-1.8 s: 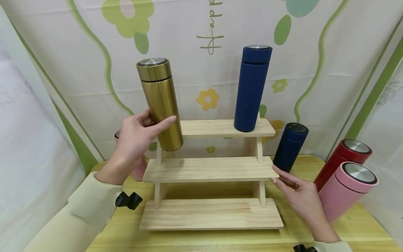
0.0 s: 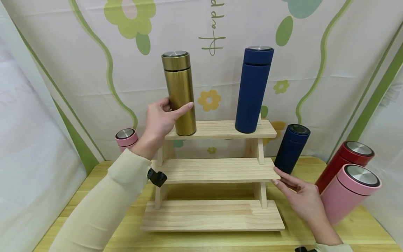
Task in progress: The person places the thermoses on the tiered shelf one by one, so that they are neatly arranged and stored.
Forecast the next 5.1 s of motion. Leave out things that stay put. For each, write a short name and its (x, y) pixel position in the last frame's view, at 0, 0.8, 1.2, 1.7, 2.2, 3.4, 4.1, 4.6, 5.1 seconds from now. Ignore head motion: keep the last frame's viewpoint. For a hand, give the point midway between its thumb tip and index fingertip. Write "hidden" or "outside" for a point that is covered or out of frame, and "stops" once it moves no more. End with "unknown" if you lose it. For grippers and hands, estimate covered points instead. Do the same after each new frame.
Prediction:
left hand: (186, 100) (189, 98) (188, 97) (183, 94) (162, 104) (116, 133) (120, 148) (129, 153) (132, 156)

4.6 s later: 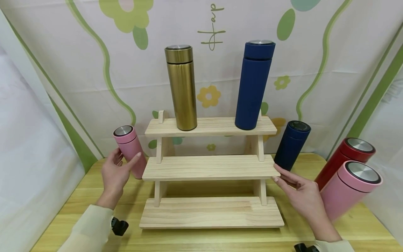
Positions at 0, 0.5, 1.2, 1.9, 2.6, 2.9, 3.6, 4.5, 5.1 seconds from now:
pink thermos: (132, 152) (132, 152) (132, 152) (132, 152) (130, 154) (128, 155) (125, 153) (120, 151) (118, 149)
left hand: (128, 150) (131, 154) (136, 157) (137, 158) (135, 160) (133, 160) (132, 159) (127, 159) (127, 156)

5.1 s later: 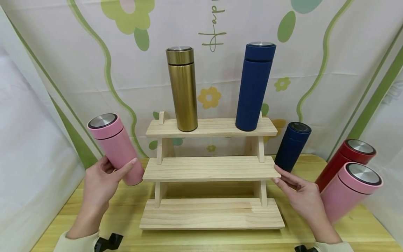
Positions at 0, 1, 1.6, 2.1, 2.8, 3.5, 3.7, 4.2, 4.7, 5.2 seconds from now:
pink thermos: (118, 150) (116, 146) (131, 144) (147, 140) (165, 137) (175, 136) (178, 136) (180, 137) stops
left hand: (127, 157) (126, 154) (139, 152) (156, 149) (173, 148) (183, 145) (184, 144) (186, 145) stops

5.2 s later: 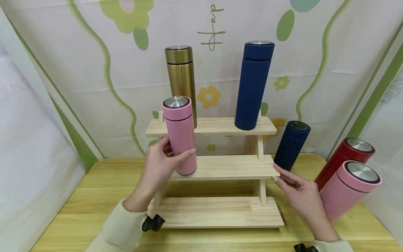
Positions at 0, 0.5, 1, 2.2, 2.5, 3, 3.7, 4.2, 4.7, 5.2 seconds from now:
left hand: (187, 144) (184, 143) (170, 149) (150, 171) stops
right hand: (276, 171) (276, 171) (276, 171) (276, 171) (278, 169) (354, 156) (348, 185) (343, 203) stops

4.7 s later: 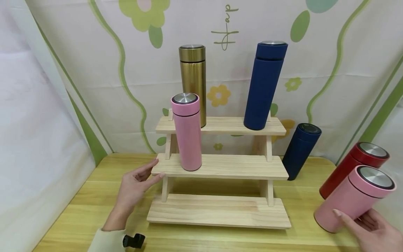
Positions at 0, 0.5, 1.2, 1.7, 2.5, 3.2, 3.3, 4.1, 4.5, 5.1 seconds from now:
pink thermos: (351, 200) (351, 200) (350, 200) (332, 191) (324, 176) (304, 163) (302, 160) (277, 143) (270, 139) (260, 136)
right hand: (351, 206) (351, 209) (348, 210) (334, 200) (322, 186) (302, 173) (299, 171) (275, 150) (267, 146) (258, 141)

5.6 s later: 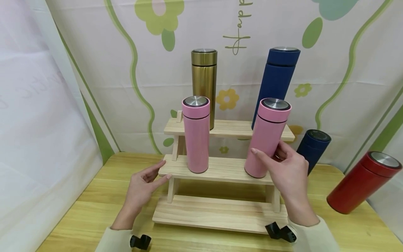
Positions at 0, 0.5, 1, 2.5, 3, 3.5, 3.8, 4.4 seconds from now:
right hand: (263, 143) (259, 143) (259, 144) (291, 158) (310, 159) (313, 162) (313, 164) (313, 160)

